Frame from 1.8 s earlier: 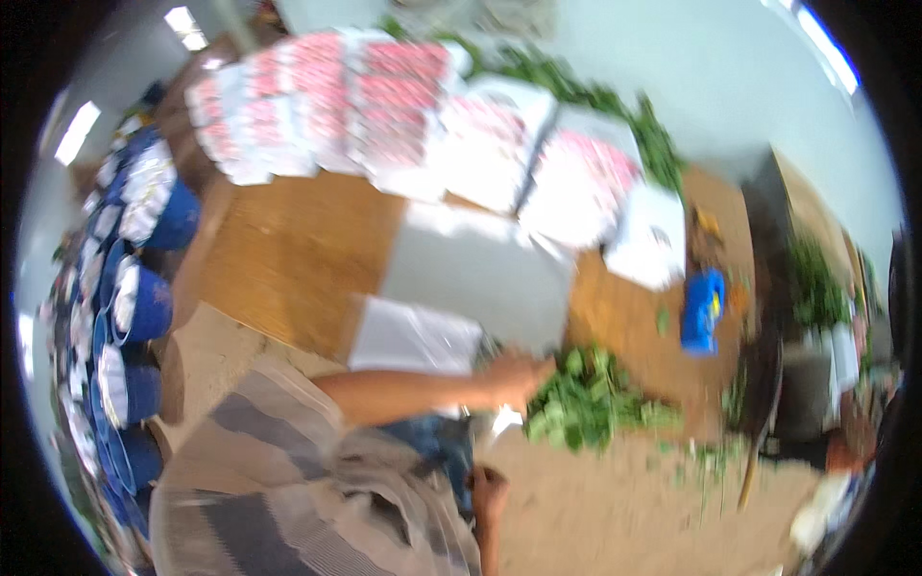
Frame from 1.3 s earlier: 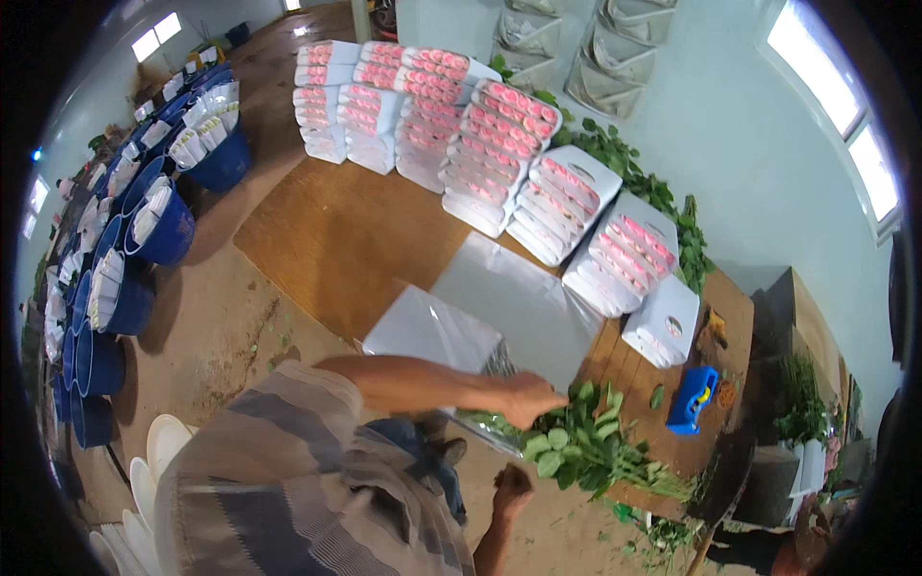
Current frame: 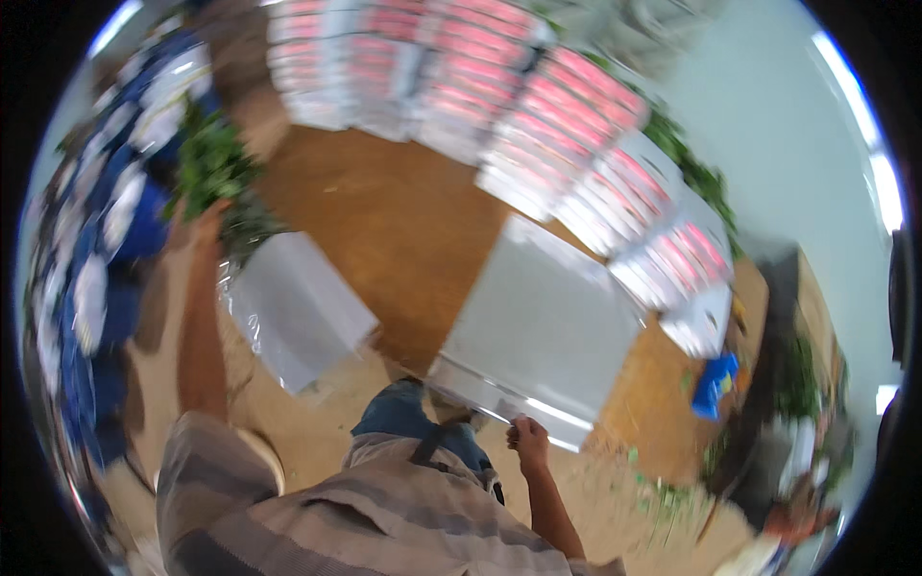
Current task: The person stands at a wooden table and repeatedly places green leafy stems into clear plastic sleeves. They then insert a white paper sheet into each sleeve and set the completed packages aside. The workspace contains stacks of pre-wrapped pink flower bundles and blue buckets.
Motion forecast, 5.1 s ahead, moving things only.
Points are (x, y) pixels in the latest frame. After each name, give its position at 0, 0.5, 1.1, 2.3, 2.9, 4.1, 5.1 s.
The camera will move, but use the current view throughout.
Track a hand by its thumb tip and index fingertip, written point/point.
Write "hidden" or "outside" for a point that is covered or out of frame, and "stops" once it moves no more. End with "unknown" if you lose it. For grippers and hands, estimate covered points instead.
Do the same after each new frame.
rose bunch in white paper and clear plastic: (271, 271) (284, 241) (330, 261) stops
rose bunch in white paper with logo: (703, 317) (703, 317) (720, 292) (713, 310) (674, 509) (534, 404) (535, 400)
left hand: (218, 203)/(222, 202) (247, 186)/(236, 190) (687, 326)/(673, 295) (701, 315)/(681, 298) (651, 496)/(678, 463) (452, 398)/(501, 410) (444, 395)/(443, 381)
right hand: (520, 415)/(510, 425) (531, 435)/(516, 442) (732, 334)/(721, 334) (727, 314)/(724, 301) (666, 545)/(673, 527) (523, 356)/(540, 342) (502, 466)/(503, 457)

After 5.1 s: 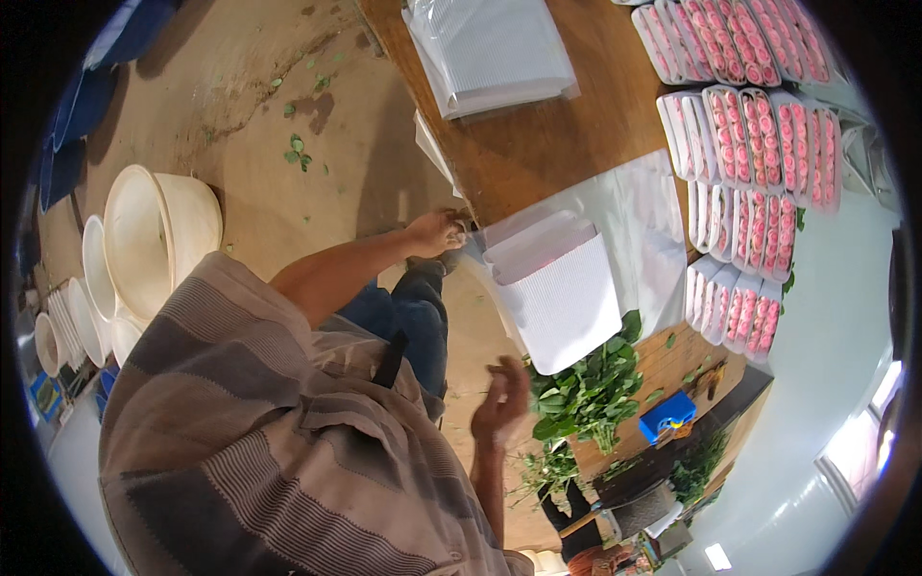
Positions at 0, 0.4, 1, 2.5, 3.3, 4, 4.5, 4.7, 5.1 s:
clear plastic sheet: (583, 252) (472, 293) (452, 300) (480, 309) (484, 308) (481, 331) (551, 310) (543, 294) (539, 294)
left hand: (457, 247)/(464, 231) (451, 266)/(439, 264) (384, 319)/(388, 312) (413, 320)/(430, 300) (415, 287)/(412, 265) (443, 307)/(438, 316) (575, 202)/(572, 215) (556, 159)/(546, 163) (545, 215)/(533, 172)
right hand: (499, 372)/(501, 361) (446, 337)/(447, 336) (435, 364)/(431, 350) (440, 335)/(439, 333) (458, 347)/(457, 343) (481, 401)/(486, 397) (613, 382)/(616, 383) (604, 353)/(606, 353) (601, 343)/(601, 345)

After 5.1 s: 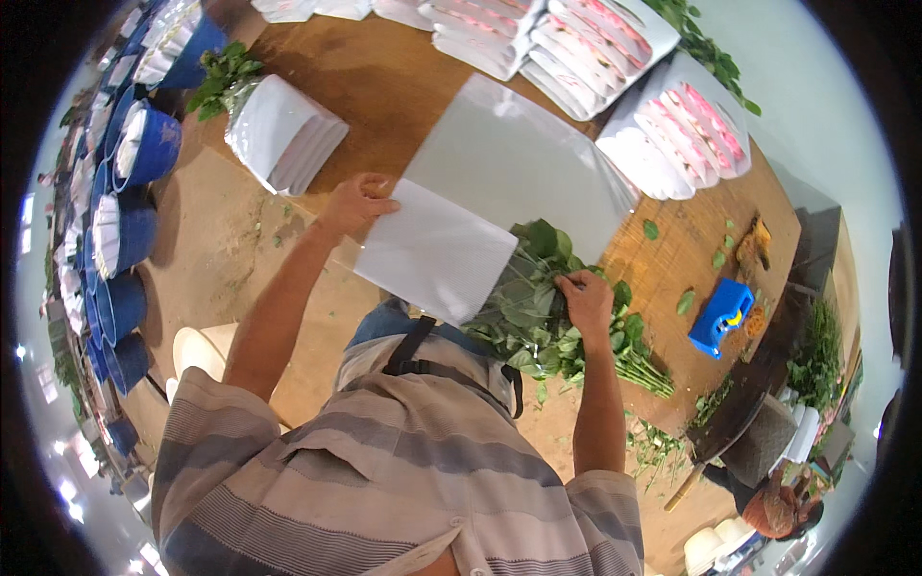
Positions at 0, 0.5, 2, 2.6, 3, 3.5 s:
left hand: (395, 204)/(380, 181) (369, 201)/(363, 180) (399, 202)/(386, 184) (416, 209)/(407, 188) (411, 203)/(406, 198) (412, 197)/(407, 197)
right hand: (559, 278)/(567, 280) (604, 275)/(609, 277) (600, 285)/(610, 267) (519, 236)/(523, 219) (516, 230)/(521, 222) (512, 236)/(522, 215)

